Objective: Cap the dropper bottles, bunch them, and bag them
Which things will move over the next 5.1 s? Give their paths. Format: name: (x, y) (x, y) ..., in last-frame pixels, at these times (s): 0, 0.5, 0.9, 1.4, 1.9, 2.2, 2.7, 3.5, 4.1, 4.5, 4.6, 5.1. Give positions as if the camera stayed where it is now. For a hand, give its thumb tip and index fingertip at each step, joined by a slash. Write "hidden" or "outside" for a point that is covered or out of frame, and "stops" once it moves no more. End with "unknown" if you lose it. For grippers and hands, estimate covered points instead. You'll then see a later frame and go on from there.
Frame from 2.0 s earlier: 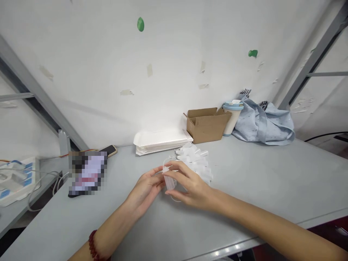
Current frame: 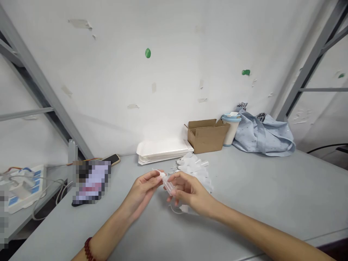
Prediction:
clear dropper bottle with white cap: (168, 186) (169, 188) (172, 189) (170, 190) (172, 188) (171, 190) (173, 189) (174, 189) (174, 192) (176, 197) (176, 198) (175, 186)
left hand: (163, 176)/(165, 174) (163, 175)/(164, 177) (165, 184)/(164, 180) (167, 188)/(168, 190) (167, 186)/(169, 188) (167, 186)/(170, 190) (168, 187)/(170, 186) (170, 190)/(172, 191) (171, 193)/(165, 206) (174, 202)/(176, 200) (173, 202)/(177, 201) (170, 186)/(162, 206)
right hand: (169, 192)/(168, 184) (173, 187)/(176, 186) (173, 184)/(175, 187) (174, 188)/(172, 188) (173, 185)/(171, 184) (172, 186)/(171, 184) (174, 181)/(173, 182) (174, 178)/(175, 182) (174, 181)/(172, 184) (175, 182)/(173, 188) (175, 182)/(174, 187) (173, 189)/(170, 183)

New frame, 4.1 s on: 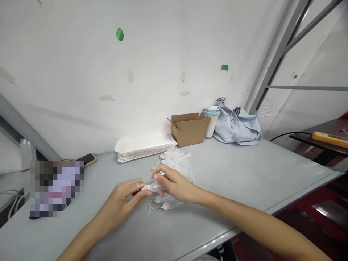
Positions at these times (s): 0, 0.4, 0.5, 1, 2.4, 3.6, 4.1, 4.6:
clear dropper bottle with white cap: (154, 188) (157, 192) (157, 193) (155, 181) (154, 183) (154, 183) (154, 193) (148, 186)
left hand: (151, 189)/(145, 202) (154, 197)/(157, 195) (153, 197)/(158, 195) (149, 182)/(141, 203) (150, 188)/(150, 200) (150, 180)/(146, 200) (148, 181)/(138, 207) (146, 175)/(142, 197)
right hand: (154, 176)/(153, 180) (156, 177)/(154, 183) (155, 177)/(155, 183) (152, 185)/(149, 179) (156, 184)/(148, 182) (154, 186)/(153, 184) (151, 181)/(158, 200) (147, 190)/(154, 190)

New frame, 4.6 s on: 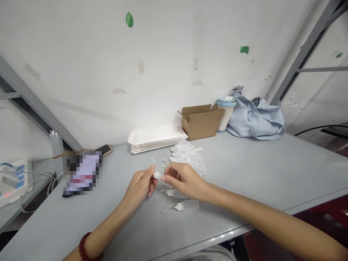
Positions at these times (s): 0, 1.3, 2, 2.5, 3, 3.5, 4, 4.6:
clear dropper bottle with white cap: (161, 177) (165, 173) (168, 166) (166, 170) (164, 172) stops
left hand: (158, 166)/(155, 186) (146, 161)/(157, 167) (156, 164)/(155, 180) (155, 164)/(155, 178) (155, 164)/(152, 180) (157, 164)/(151, 181) stops
right hand: (160, 180)/(166, 180) (167, 170)/(177, 181) (171, 162)/(180, 173) (168, 167)/(178, 178) (167, 169)/(175, 180) (168, 169)/(174, 179) (167, 169)/(172, 179) (167, 171)/(175, 180)

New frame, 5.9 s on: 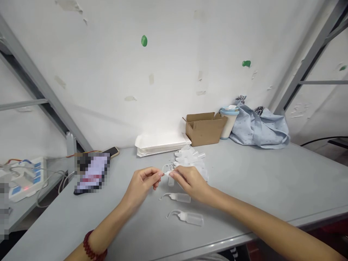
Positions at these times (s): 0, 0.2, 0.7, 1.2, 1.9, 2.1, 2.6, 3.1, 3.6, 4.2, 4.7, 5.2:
clear dropper bottle with white cap: (170, 174) (169, 174) (169, 173) (168, 176) (153, 162) (151, 164) stops
clear dropper bottle with white cap: (181, 197) (181, 197) (181, 197) (181, 197) (181, 197) (175, 200) (174, 186) (181, 177) (184, 171) (176, 179) (173, 178) (173, 177)
left hand: (164, 171)/(162, 180) (164, 173)/(162, 183) (159, 166)/(160, 174) (162, 173)/(158, 183) (145, 159)/(145, 163) (144, 159)/(144, 157) (169, 185)/(167, 197) (169, 186)/(169, 192) (168, 170)/(170, 175) (164, 174)/(169, 177) stops
right hand: (171, 172)/(180, 182) (172, 173)/(181, 183) (170, 172)/(177, 182) (169, 175)/(175, 182) (178, 205)/(178, 195) (181, 204)/(182, 199) (177, 191)/(178, 189) (181, 174)/(185, 179) (185, 163)/(186, 171) (178, 172)/(176, 178) (175, 175)/(177, 182) (174, 175)/(176, 182)

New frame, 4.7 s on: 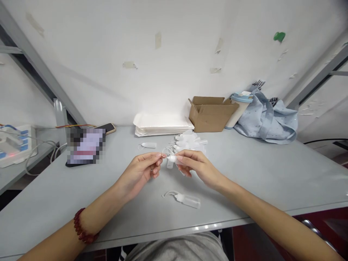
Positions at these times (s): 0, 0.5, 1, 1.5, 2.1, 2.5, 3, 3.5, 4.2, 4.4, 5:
clear dropper bottle with white cap: (176, 160) (178, 160) (180, 160) (179, 164) (182, 161) (177, 165) (181, 164) (158, 151) (156, 144) stops
clear dropper bottle with white cap: (188, 201) (188, 201) (188, 201) (188, 201) (188, 201) (188, 201) (188, 201) (188, 201) (186, 199) (185, 186) (180, 156)
left hand: (162, 155)/(166, 158) (161, 155)/(166, 158) (163, 157)/(165, 162) (164, 161)/(160, 174) (161, 158)/(159, 169) (164, 163)/(163, 171) (160, 159)/(164, 170) (147, 151)/(144, 158) (145, 145)/(144, 148) (154, 152)/(153, 155) (161, 154)/(164, 161)
right hand: (177, 158)/(177, 165) (176, 157)/(176, 165) (175, 158)/(175, 166) (173, 162)/(176, 173) (173, 161)/(174, 171) (173, 164)/(170, 172) (173, 161)/(177, 175) (178, 161)/(178, 158) (191, 212)/(183, 197) (189, 194)/(182, 188) (182, 160)/(177, 154)

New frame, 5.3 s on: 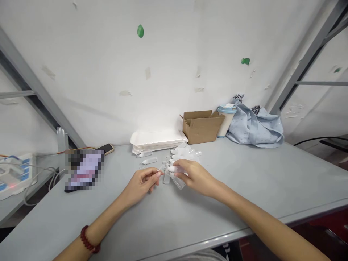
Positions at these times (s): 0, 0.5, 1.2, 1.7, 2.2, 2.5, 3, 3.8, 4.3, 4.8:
clear dropper bottle with white cap: (175, 169) (172, 172) (172, 172) (172, 173) (172, 174) (172, 173) (171, 176) (170, 178) (170, 177) (169, 181)
left hand: (161, 173)/(163, 180) (161, 172)/(166, 181) (160, 170)/(165, 181) (160, 170)/(164, 181) (160, 170)/(165, 181) (160, 170)/(165, 181) (161, 173)/(165, 184) (162, 173)/(164, 186) (163, 174)/(162, 182) (163, 180)/(160, 190)
right hand: (177, 174)/(172, 167) (177, 175)/(171, 169) (176, 177)/(171, 169) (176, 177)/(171, 171) (176, 178)/(170, 171) (176, 178)/(170, 171) (175, 179)/(169, 174) (172, 181)/(167, 177) (172, 180)/(167, 174) (172, 183)/(167, 181)

